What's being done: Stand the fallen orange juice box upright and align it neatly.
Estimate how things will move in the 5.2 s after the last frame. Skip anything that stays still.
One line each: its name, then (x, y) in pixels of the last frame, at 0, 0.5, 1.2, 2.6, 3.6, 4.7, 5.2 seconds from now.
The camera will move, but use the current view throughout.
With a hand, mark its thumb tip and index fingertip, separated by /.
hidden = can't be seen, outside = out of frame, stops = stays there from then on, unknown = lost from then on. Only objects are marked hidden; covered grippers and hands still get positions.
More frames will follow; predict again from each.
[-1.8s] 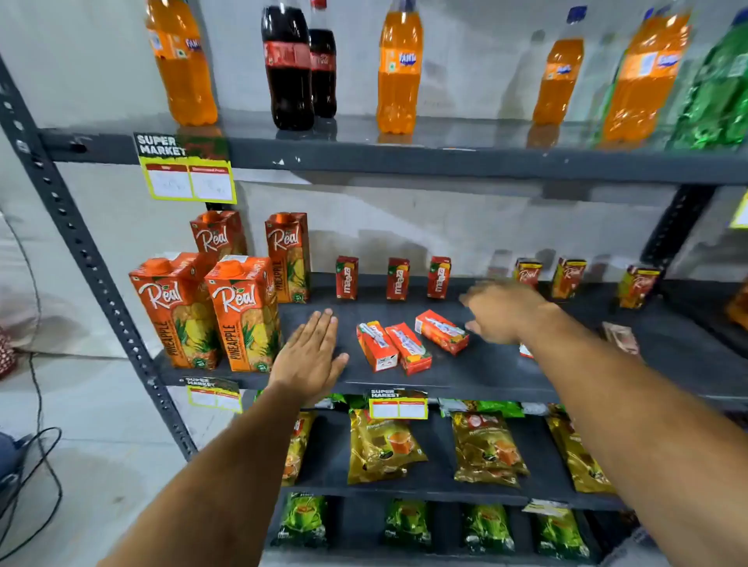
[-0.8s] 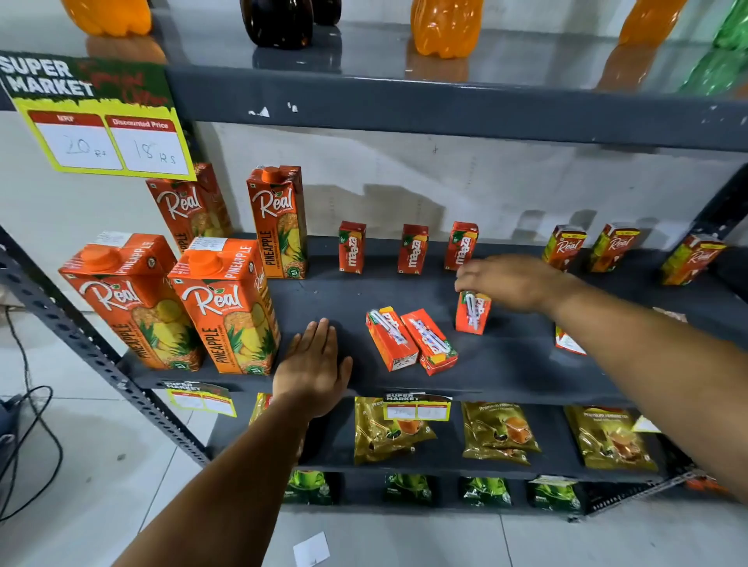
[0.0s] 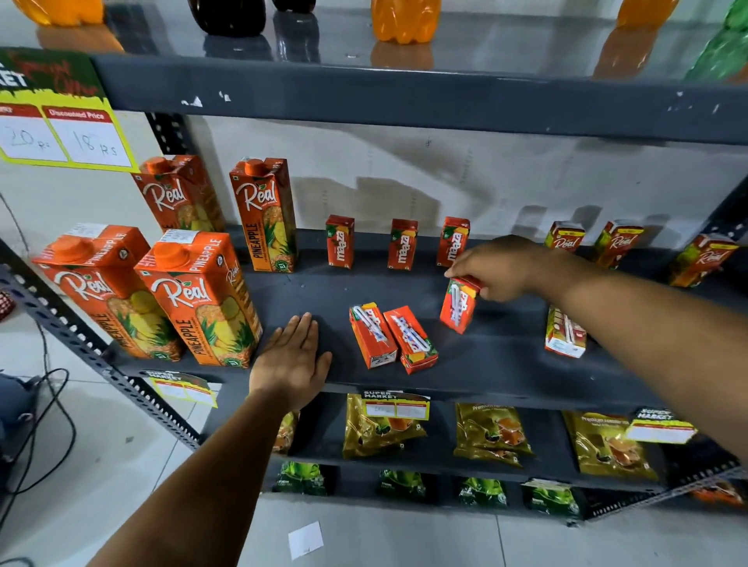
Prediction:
orange Maaza juice box: (410, 338) (410, 338) (413, 324) (413, 315) stops
orange Maaza juice box: (373, 334) (373, 334) (373, 334) (373, 334) (357, 319) (371, 313) (359, 316)
right hand: (477, 296)/(448, 271) (432, 265)/(467, 257) (419, 345)/(435, 318) (386, 281)/(428, 281) (343, 334)/(371, 308) (342, 287)/(367, 277) (332, 289)/(369, 277)

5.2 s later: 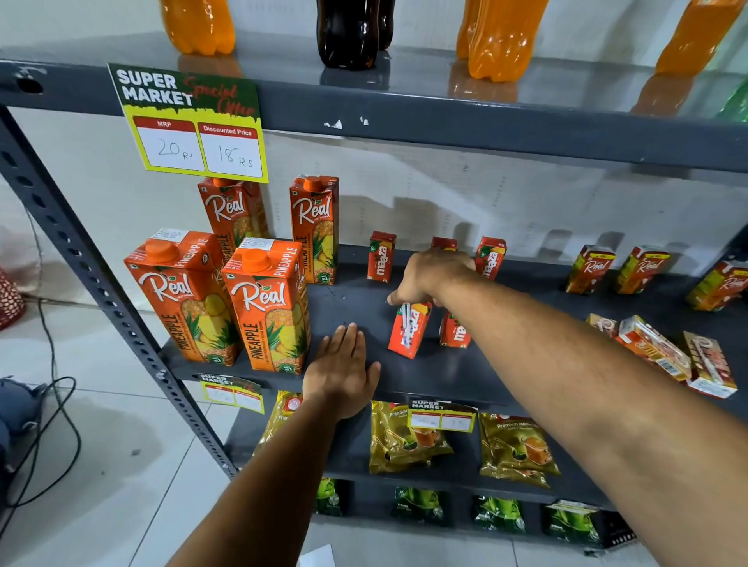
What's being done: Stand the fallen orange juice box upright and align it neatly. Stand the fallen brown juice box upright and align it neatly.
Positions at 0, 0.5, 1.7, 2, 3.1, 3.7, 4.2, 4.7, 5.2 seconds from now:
small brown Real juice box: (708, 364) (708, 364) (708, 364) (708, 364) outside outside outside outside outside
left hand: (376, 359)/(357, 326) (376, 359)/(358, 325) (376, 361)/(357, 327) (500, 402)/(490, 353) (593, 378)/(558, 342) stops
right hand: (387, 299)/(420, 290) (389, 297)/(415, 286) (499, 275)/(463, 259) (653, 318)/(628, 299) (693, 354)/(724, 361) (729, 396)/(734, 372) outside outside/(727, 313) (744, 337)/(732, 314)

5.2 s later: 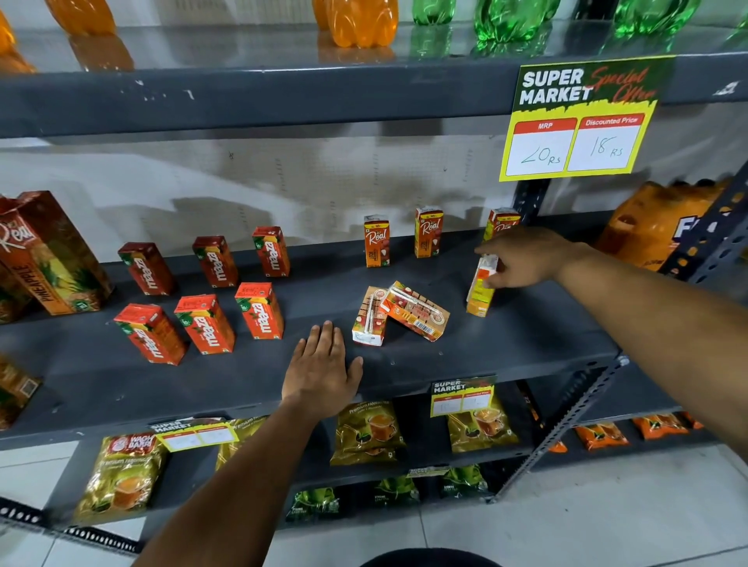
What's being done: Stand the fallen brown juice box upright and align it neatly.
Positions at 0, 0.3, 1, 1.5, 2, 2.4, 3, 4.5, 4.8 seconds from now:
small brown Real juice box: (415, 311) (415, 311) (410, 297) (431, 287) stops
small brown Real juice box: (370, 316) (370, 316) (370, 316) (370, 316) (370, 316) (370, 316) (370, 316) (372, 298) (372, 298)
right hand: (484, 284)/(482, 261) (454, 271)/(496, 270) (410, 322)/(416, 300) (408, 289)/(455, 268) (433, 286)/(423, 262) (434, 284)/(405, 264) (343, 324)/(376, 303) (362, 252)/(387, 236) (483, 257)/(495, 221)

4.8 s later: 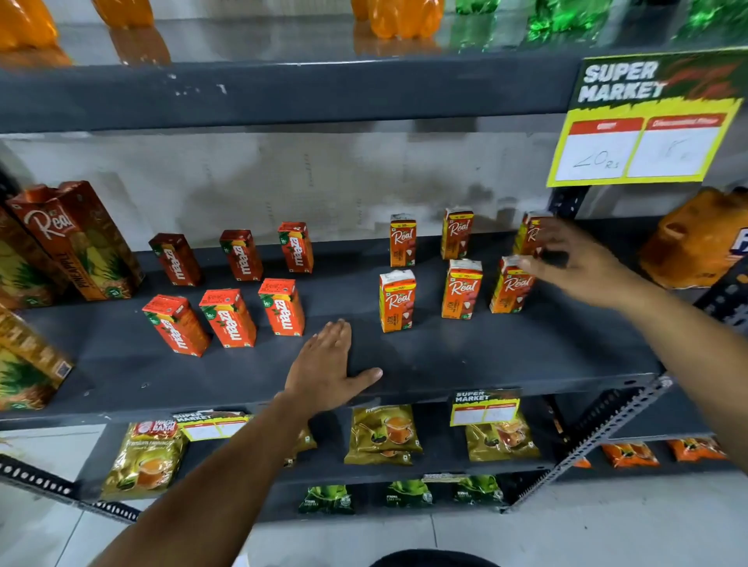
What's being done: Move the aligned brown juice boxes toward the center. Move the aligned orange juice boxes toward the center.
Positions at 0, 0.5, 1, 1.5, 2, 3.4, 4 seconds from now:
small brown Real juice box: (512, 284) (516, 282) (494, 285) (511, 302) (544, 333) (542, 341) (542, 341)
small brown Real juice box: (462, 289) (462, 289) (462, 287) (478, 305) (516, 338) (525, 342) hidden
small brown Real juice box: (396, 300) (406, 295) (430, 289) (445, 305) (479, 340) (480, 349) (480, 349)
left hand: (381, 368)/(346, 317) (417, 330)/(408, 304) (450, 320)/(438, 292) (470, 340)/(447, 307) (503, 375)/(474, 343) (297, 420)/(253, 371) (182, 354)/(169, 307)
right hand: (517, 263)/(531, 224) (510, 317)/(509, 279) (473, 323)/(471, 284) (487, 344)/(487, 302) (523, 375)/(526, 344) (502, 472)/(485, 431) (285, 341)/(290, 292)

